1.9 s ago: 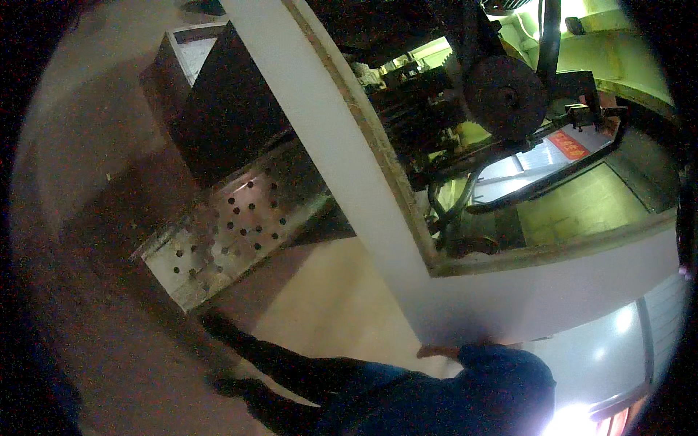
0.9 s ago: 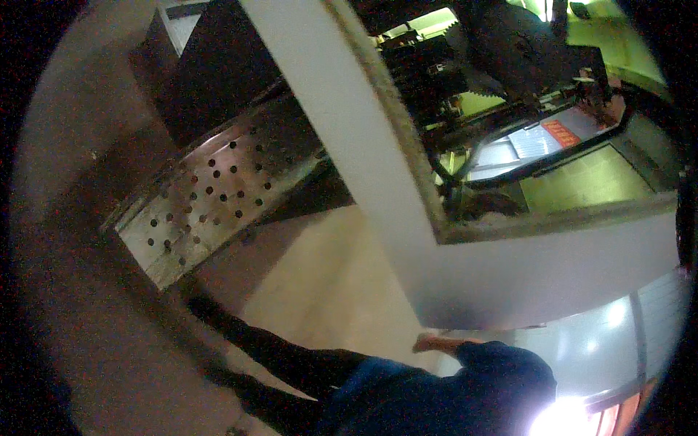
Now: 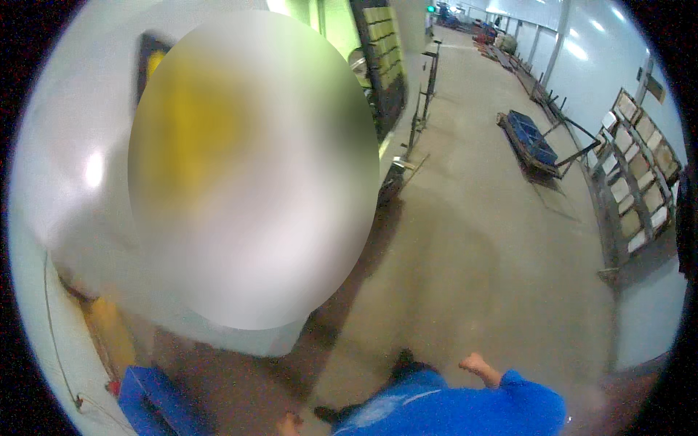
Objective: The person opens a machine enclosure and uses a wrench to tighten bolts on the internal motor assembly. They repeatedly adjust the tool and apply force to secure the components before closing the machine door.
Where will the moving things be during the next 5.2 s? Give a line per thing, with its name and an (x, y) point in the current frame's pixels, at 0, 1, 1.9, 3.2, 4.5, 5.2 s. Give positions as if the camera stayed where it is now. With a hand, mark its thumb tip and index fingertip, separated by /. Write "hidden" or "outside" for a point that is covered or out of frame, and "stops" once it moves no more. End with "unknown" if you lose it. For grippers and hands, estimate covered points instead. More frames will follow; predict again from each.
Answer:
small brass part: hidden (381, 265) (476, 399) outside hidden (138, 322)
left hand: (295, 412)/(294, 410) (386, 262)/(384, 266) (465, 403)/(466, 401) outside (130, 338)/(132, 340) (138, 320)/(139, 322)
right hand: (460, 364)/(464, 366) (458, 191)/(455, 191) (434, 274)/(433, 275) (288, 387)/(290, 389) (138, 272)/(145, 258) (139, 196)/(140, 183)

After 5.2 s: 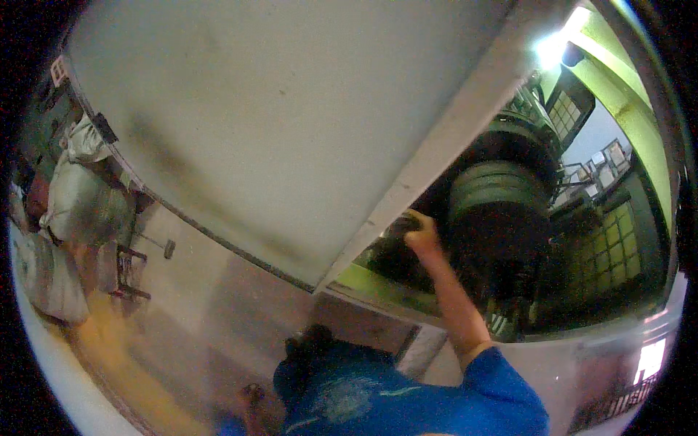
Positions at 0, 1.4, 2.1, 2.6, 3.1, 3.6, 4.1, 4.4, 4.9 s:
small brass part: (254, 391) (241, 387) (245, 390) (248, 395) (243, 401) (242, 422) (318, 421) (374, 429) outside
left hand: (253, 389)/(255, 390) (242, 384)/(242, 380) (243, 384)/(243, 381) (243, 393)/(246, 389) (244, 399)/(244, 396) (245, 419)/(246, 418) (324, 424)/(320, 421) (379, 434)/(373, 431) outside
right hand: (402, 236)/(396, 211) (406, 230)/(401, 211) (399, 231)/(392, 212) (396, 219)/(388, 201) (390, 222)/(385, 207) (378, 400)/(373, 388) (436, 425)/(432, 423) (442, 418)/(440, 417) (424, 415)/(425, 409)

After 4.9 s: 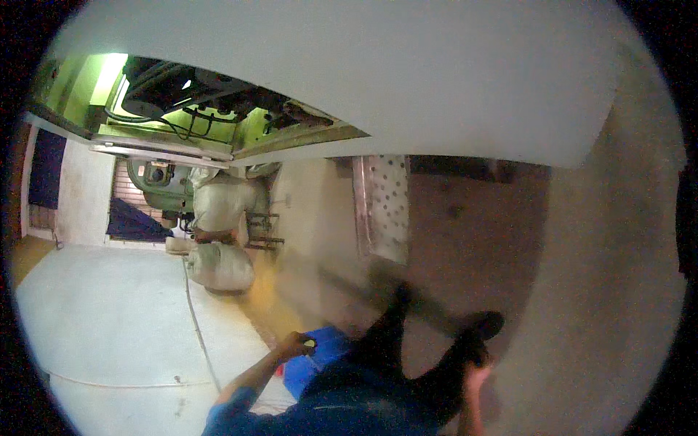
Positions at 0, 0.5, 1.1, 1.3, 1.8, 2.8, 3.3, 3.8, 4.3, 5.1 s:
small brass part: (309, 344) (314, 337) (318, 335) hidden hidden (567, 253) (609, 56) hidden hidden hidden
left hand: (313, 351)/(315, 345) (318, 347)/(319, 338) (319, 342)/(325, 335) (327, 334)/(333, 326) (406, 309)/(403, 308) (579, 261)/(566, 255) (614, 60)/(604, 54) unknown
right hand: (469, 360)/(481, 350) (466, 351)/(476, 340) (469, 363)/(478, 357) (478, 376)/(483, 374) (575, 356)/(575, 356) unknown

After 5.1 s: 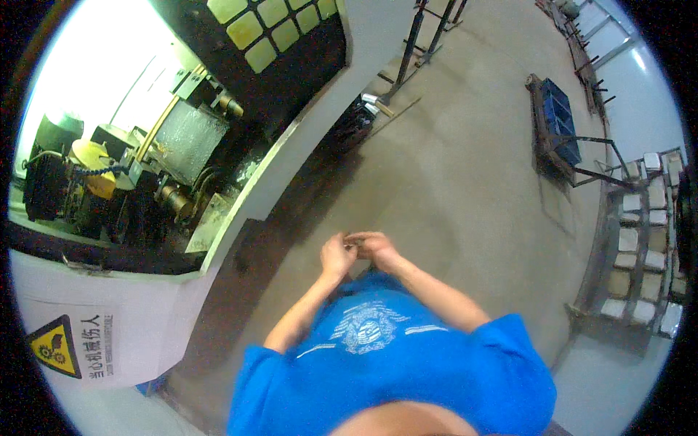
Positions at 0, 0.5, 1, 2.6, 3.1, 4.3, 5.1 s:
left hand: (353, 243)/(348, 235) (365, 233)/(358, 224) (335, 291)/(326, 292) (342, 216)/(344, 217) stops
right hand: (363, 245)/(350, 240) (386, 212)/(382, 212) (394, 187)/(397, 186) outside outside outside outside

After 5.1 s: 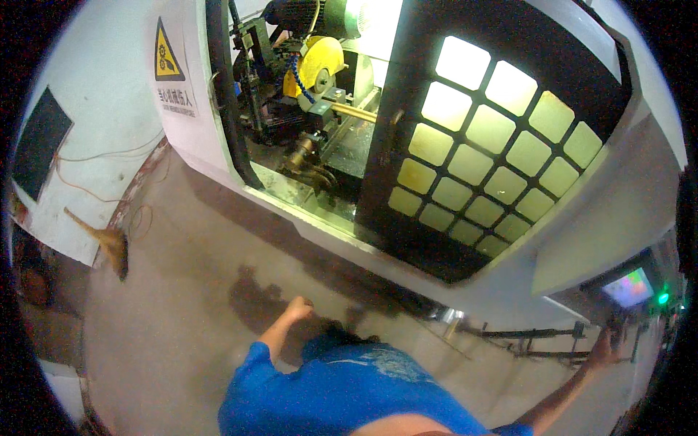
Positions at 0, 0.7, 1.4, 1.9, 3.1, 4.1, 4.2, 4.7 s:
silver open-end wrench: hidden hidden hidden hidden hidden (365, 349) (355, 348) (228, 287)
left hand: (310, 309)/(312, 309) (306, 313)/(308, 311) (305, 302)/(307, 304) (344, 316)/(345, 311) (312, 279)/(307, 275) (278, 323)/(281, 320) (258, 317)/(260, 313) (185, 329)/(187, 325)
right hand: (611, 328)/(623, 320) (611, 326)/(622, 317) (609, 317)/(619, 312) (476, 372)/(485, 367) (409, 288)/(414, 286) (367, 355)/(366, 351) (357, 356)/(352, 350) (230, 306)/(230, 302)

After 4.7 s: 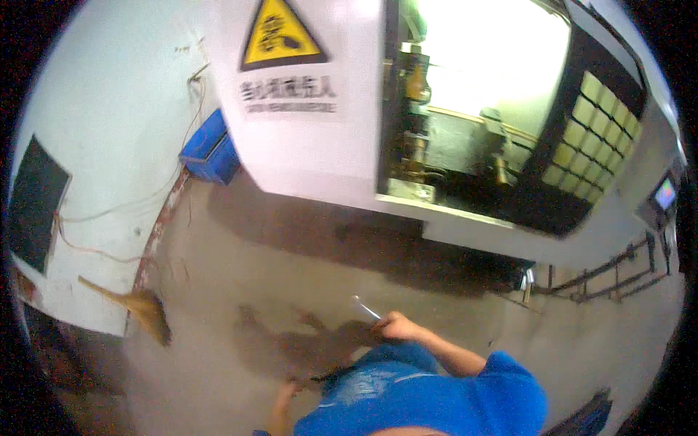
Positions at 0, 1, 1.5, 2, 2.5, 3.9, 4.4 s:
silver open-end wrench: (372, 314) (236, 205) (235, 156) (253, 116) (291, 78) hidden hidden
left hand: (298, 382)/(296, 377) (221, 268)/(226, 273) (224, 142)/(228, 142) (249, 112)/(252, 113) (284, 80)/(284, 84) (337, 44)/(343, 41) (342, 44)/(345, 43)
right hand: (384, 332)/(378, 330) (236, 214)/(238, 214) (232, 163)/(236, 164) (255, 121)/(257, 122) (283, 76)/(289, 78) (313, 95)/(321, 92) (309, 100)/(318, 100)

